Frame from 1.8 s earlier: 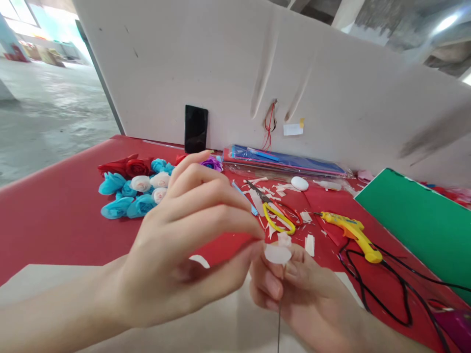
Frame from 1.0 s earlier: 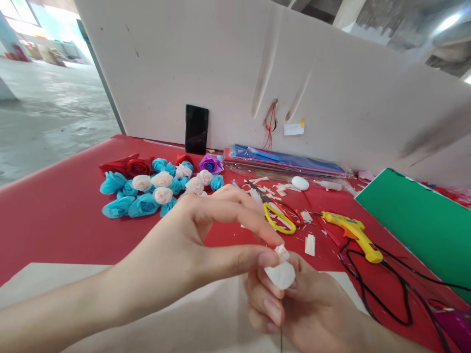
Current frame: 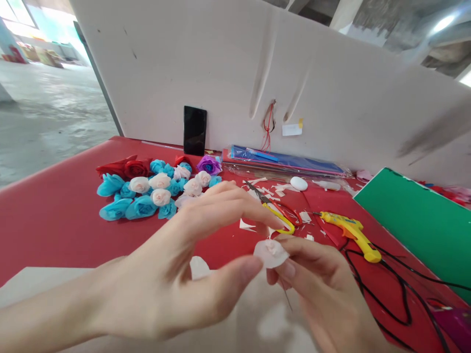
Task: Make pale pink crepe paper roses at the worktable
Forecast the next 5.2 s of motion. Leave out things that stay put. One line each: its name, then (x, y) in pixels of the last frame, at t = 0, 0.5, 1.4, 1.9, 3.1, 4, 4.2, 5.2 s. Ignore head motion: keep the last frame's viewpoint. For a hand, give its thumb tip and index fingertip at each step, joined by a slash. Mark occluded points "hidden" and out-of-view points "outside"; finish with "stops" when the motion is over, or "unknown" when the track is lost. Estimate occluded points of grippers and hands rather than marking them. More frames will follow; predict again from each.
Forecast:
pale pink paper rose on wire stem: (271, 252) (277, 256) (271, 270) (293, 275) (250, 303) (241, 330) (240, 338) (262, 273)
left hand: (259, 255)/(281, 239) (267, 257)/(290, 241) (255, 272)/(290, 265) (240, 264)/(300, 281) (236, 292)/(240, 315) unknown
right hand: (271, 259)/(267, 261) (268, 264)/(277, 269) (268, 279)/(289, 270) unknown

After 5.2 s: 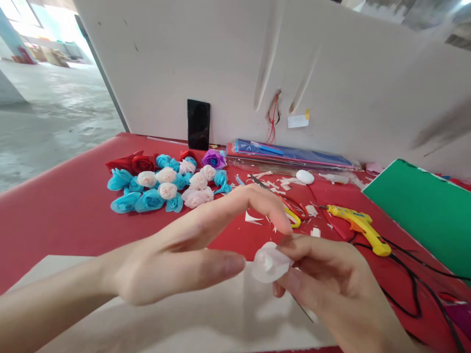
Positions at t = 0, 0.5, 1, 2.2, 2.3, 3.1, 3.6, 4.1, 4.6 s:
pale pink paper rose on wire stem: (269, 263) (275, 252) (275, 254) (282, 255) (282, 257) (282, 253) (277, 256) (270, 251) (269, 252)
right hand: (253, 281)/(269, 288) (264, 264)/(272, 275) (270, 264)/(273, 275) (282, 261)/(283, 265) (279, 260)/(283, 264) (277, 263)/(281, 270) (273, 263)/(282, 274) (264, 266)/(276, 265) (273, 257)/(283, 270)

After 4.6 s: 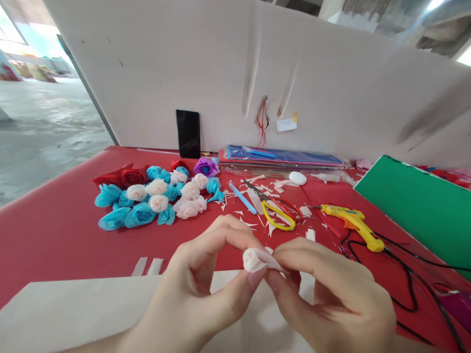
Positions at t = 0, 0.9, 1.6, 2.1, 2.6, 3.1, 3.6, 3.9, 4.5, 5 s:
pale pink paper rose on wire stem: (256, 261) (250, 256) (251, 259) (251, 265) (251, 265) (252, 274) (253, 260) (252, 255) (250, 264) (249, 270)
left hand: (264, 262)/(269, 269) (252, 253)/(261, 255) (255, 256)/(263, 254) (252, 259)/(259, 263) (256, 265)/(274, 264) (244, 274)/(286, 284) (250, 264)/(276, 254) (253, 254)/(278, 239) (260, 261)/(282, 254) (248, 274)/(274, 258)
right hand: (261, 265)/(270, 279) (265, 255)/(267, 269) (278, 259)/(274, 278) (274, 256)/(270, 279) (272, 264)/(268, 283) (268, 278)/(260, 302) (267, 267)/(264, 283) (267, 267)/(262, 267) (275, 264)/(266, 284) (265, 277)/(266, 297)

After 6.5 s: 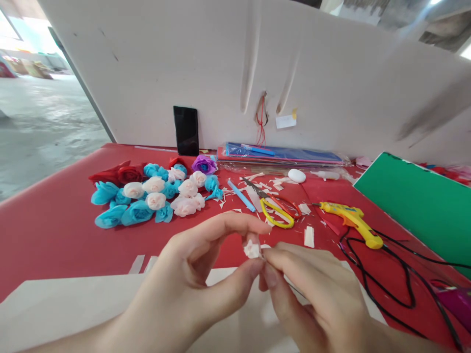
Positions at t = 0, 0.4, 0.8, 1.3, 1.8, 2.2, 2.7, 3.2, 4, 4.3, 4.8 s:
pale pink paper rose on wire stem: (252, 251) (251, 255) (268, 244) (274, 239) (289, 262) (290, 271) (292, 277) (288, 271) (295, 291) (293, 313) (299, 324)
left hand: (260, 256)/(272, 240) (255, 258)/(268, 243) (274, 265)/(274, 238) (261, 229)/(272, 260) (275, 265)/(278, 284) (276, 276)/(278, 290) (282, 269)/(268, 282) (281, 277)/(264, 287) (286, 287)/(269, 296) (274, 273)/(274, 309) (283, 296)/(281, 323)
right hand: (272, 264)/(255, 279) (272, 266)/(252, 276) (268, 248)/(250, 266) (262, 245)/(274, 292) (275, 264)/(292, 294) (284, 270)/(288, 297) (284, 269)/(305, 310) (286, 273)/(308, 295) (289, 286)/(302, 311) (292, 300)/(283, 320) (290, 308)/(280, 320)

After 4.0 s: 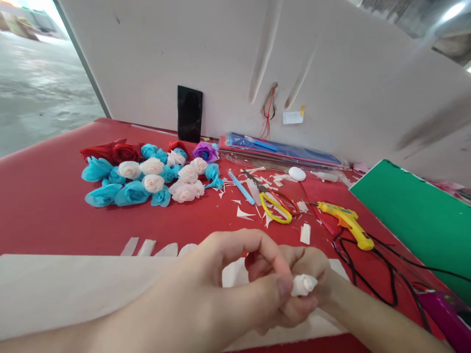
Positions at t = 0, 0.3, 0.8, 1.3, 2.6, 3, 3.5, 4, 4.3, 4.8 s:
pale pink paper rose on wire stem: (303, 284) (303, 306) (306, 317) (310, 325) (313, 345) (310, 323) (298, 274) (295, 273) (293, 272) (279, 244)
left hand: (296, 280)/(276, 288) (285, 265)/(287, 301) (291, 289)/(292, 315) (290, 286)/(288, 315) (290, 323)/(288, 344) (291, 300)/(287, 324) (295, 265)/(282, 286) (304, 269)/(279, 287) (293, 265)/(283, 287) (283, 245)/(275, 260)
right hand: (297, 279)/(305, 304) (300, 293)/(287, 312) (296, 301)/(282, 311) (308, 308)/(288, 317) (308, 320)/(287, 341) (304, 297)/(294, 315) (289, 278)/(307, 290) (288, 274)/(309, 291) (286, 272)/(308, 292) (278, 248)/(291, 277)

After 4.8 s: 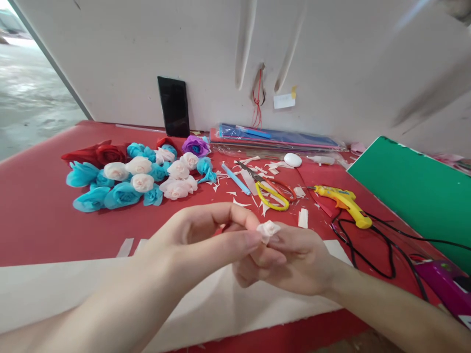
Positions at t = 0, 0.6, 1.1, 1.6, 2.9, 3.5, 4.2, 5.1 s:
pale pink paper rose on wire stem: (268, 231) (261, 223) (258, 220) (267, 230) (277, 268) (280, 245) (263, 216) (250, 212)
left hand: (271, 232)/(264, 248) (251, 214)/(256, 224) (250, 210)/(258, 226) (254, 234)/(255, 232) (278, 237)/(268, 260) (255, 228)/(268, 242) (264, 226)/(264, 246) (256, 214)/(258, 259)
right hand: (265, 235)/(282, 263) (263, 227)/(272, 256) (260, 225)/(264, 261) (267, 230)/(280, 273) (263, 251)/(273, 277) (271, 240)/(286, 268) (260, 222)/(267, 256) (259, 228)/(253, 276)

